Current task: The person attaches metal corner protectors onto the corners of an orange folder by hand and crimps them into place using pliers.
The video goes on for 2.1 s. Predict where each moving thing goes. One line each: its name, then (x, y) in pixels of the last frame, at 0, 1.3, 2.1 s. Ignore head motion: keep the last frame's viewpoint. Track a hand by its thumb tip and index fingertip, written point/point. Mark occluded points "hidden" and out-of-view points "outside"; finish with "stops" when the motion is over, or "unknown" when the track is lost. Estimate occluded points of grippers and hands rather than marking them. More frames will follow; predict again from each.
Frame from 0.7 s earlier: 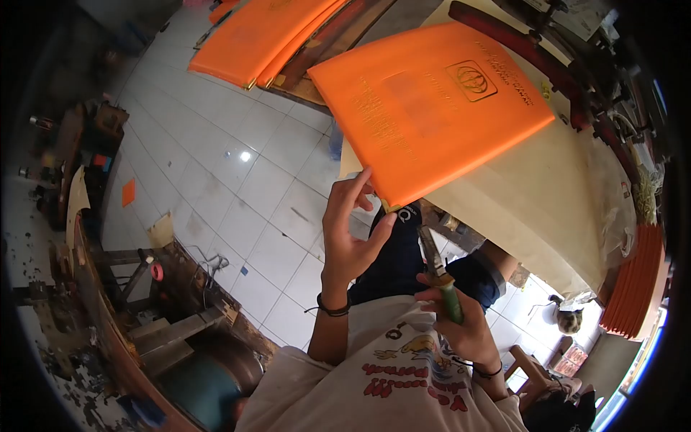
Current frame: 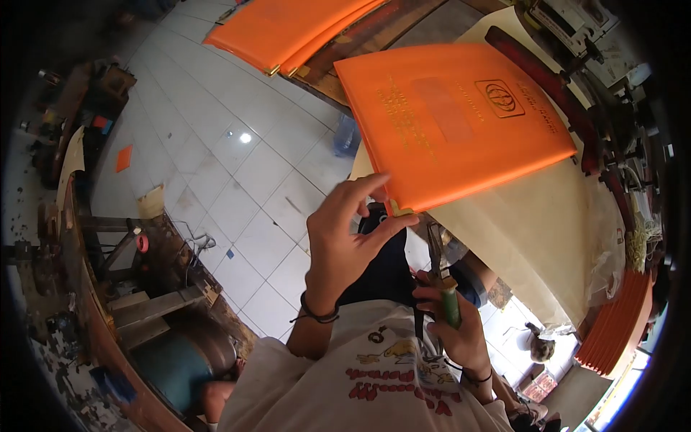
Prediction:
green-handled pliers: (443, 283) (414, 276) (409, 275)
orange folder with gold lettering: (451, 119) (436, 127) (432, 125)
left hand: (406, 218)/(388, 172) (406, 196)/(397, 173) (403, 196)/(396, 181)
right hand: (436, 326)/(428, 275) (411, 321)/(396, 283) (403, 319)/(388, 282)

